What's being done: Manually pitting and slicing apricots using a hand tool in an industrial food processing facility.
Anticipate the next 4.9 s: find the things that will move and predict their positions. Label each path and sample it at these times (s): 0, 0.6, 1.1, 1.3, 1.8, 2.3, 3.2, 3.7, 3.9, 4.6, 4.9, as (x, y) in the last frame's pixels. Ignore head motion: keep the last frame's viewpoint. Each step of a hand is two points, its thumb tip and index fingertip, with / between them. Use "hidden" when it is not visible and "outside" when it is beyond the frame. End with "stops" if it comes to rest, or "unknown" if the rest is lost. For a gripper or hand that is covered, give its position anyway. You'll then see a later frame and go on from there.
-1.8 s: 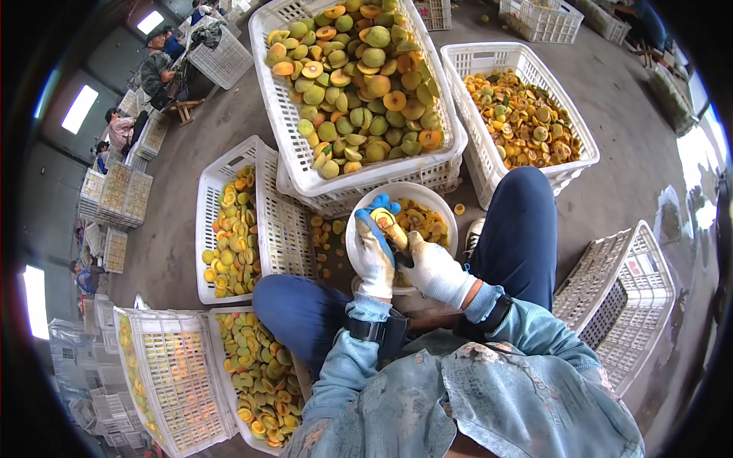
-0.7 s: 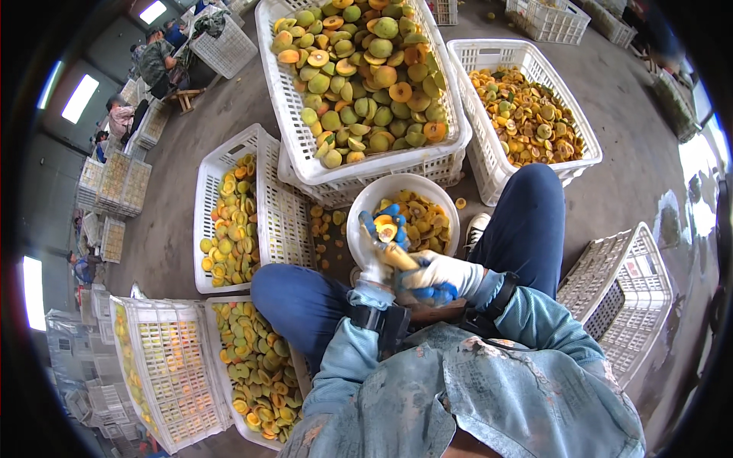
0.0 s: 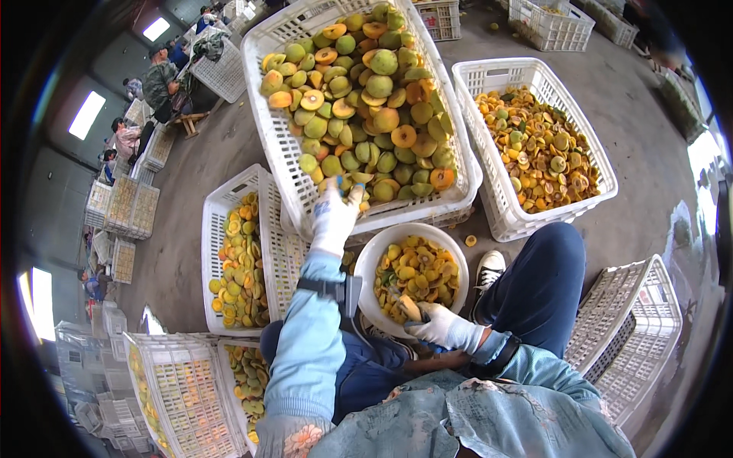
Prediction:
wooden-handled pitting knife: (409, 308) (415, 297) (405, 290) (406, 294) (409, 306) (406, 313) (420, 306) (411, 308) (410, 309) (400, 297) (400, 300)
apricot half: (347, 187) (345, 252) (388, 278) (390, 281) (394, 286) (396, 290) (271, 278) hidden hidden hidden hidden
apricot half: hidden hidden hidden hidden hidden hidden hidden hidden (317, 180) (379, 282) (385, 285)
left hand: (361, 187)/(338, 180) (338, 246)/(345, 221) (360, 275)/(390, 254) (363, 275)/(394, 258) (373, 266)/(405, 270) (371, 268)/(406, 273) (253, 279)/(268, 268) (333, 198)/(325, 182) (328, 200)/(327, 186) (346, 272)/(392, 262) (352, 280)/(392, 263)
right hand: (406, 331)/(407, 319) (406, 318)/(408, 306) (404, 316)/(417, 295) (405, 323)/(414, 302) (408, 334)/(410, 333) (398, 339)/(396, 328) (426, 324)/(435, 310) (414, 328)/(423, 313) (412, 328)/(420, 313) (398, 325)/(412, 304) (401, 328)/(411, 308)

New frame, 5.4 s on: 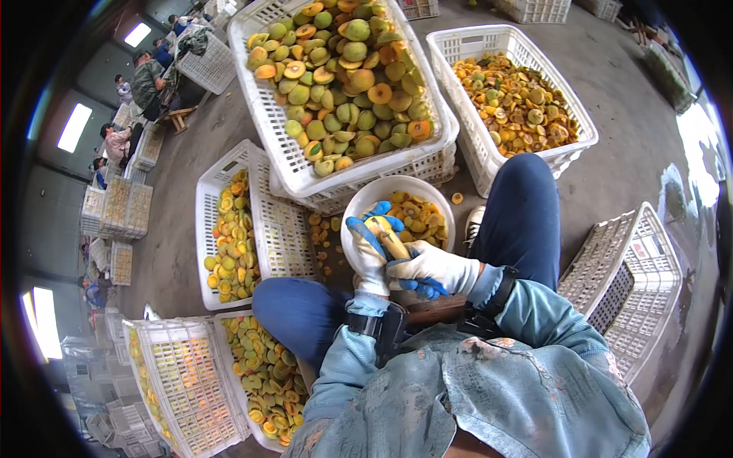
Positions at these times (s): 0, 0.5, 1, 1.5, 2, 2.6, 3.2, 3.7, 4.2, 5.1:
wooden-handled pitting knife: (393, 244) (398, 243) (394, 241) (416, 221) (429, 228) (426, 226) (398, 240) (392, 241) (389, 244) (408, 239)
apricot half: hidden hidden hidden hidden hidden (397, 142) (357, 221) (374, 222) (378, 225) hidden
left hand: (348, 218)/(383, 208) (371, 203)/(385, 223) (384, 194)/(387, 192) (374, 171)/(377, 164) (393, 142)/(377, 123) (400, 139)/(394, 130) (326, 208)/(361, 196) (348, 208)/(383, 203) (351, 207)/(384, 207) (348, 141)/(335, 138)
right hand: (388, 272)/(392, 275) (397, 278)/(400, 285) (391, 271)/(388, 264) (421, 226)/(419, 226) (411, 241)/(410, 242) (411, 242)/(412, 246) (392, 262)/(401, 244) (391, 266)/(395, 251) (393, 267)/(398, 272) (398, 257)/(397, 257)

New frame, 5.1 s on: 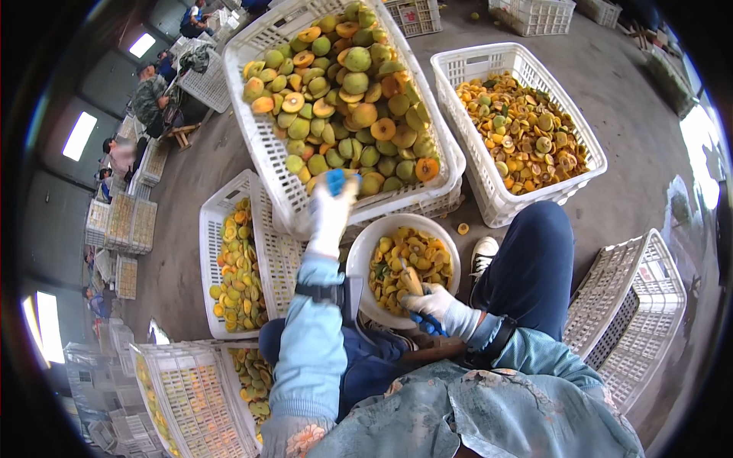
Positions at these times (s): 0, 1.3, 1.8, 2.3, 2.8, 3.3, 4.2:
wooden-handled pitting knife: (412, 282) (396, 282) (398, 296) (399, 298) (391, 311) (408, 286) (398, 292)
apricot half: (347, 179) (373, 267) (383, 273) (385, 275) (373, 276) hidden hidden
left hand: (350, 182)/(336, 177) (345, 261)/(383, 248) (365, 253)/(400, 259) (366, 254)/(397, 263) (351, 260)/(380, 255) (250, 239)/(261, 227) (311, 259)/(337, 242)
right hand: (402, 301)/(400, 299) (395, 305)/(404, 288) (401, 315)/(396, 316) (399, 320)/(398, 323) (396, 333)/(394, 330) (398, 304)/(402, 305) (392, 314)/(394, 303)

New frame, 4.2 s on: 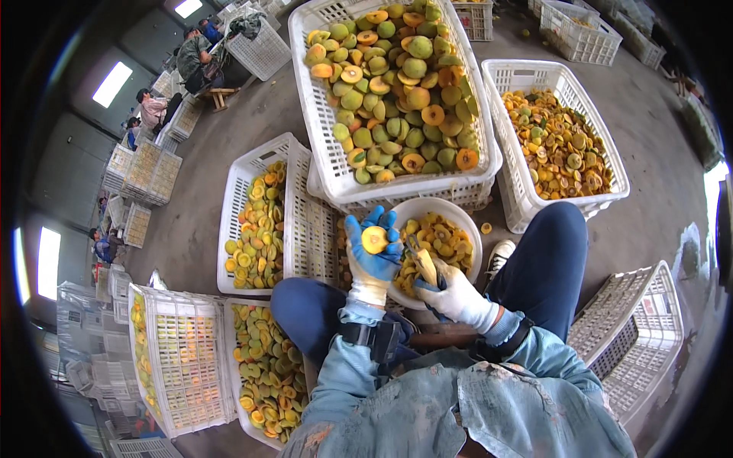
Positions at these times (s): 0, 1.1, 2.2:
wooden-handled pitting knife: (426, 267) (418, 279) (421, 288)
apricot half: (374, 239) (407, 269) (411, 274)
left hand: (347, 219)/(376, 208) (406, 233)/(420, 261) (426, 248)/(425, 276)
right hand: (417, 287)/(419, 277) (438, 291)/(439, 284) (424, 301)/(420, 300)

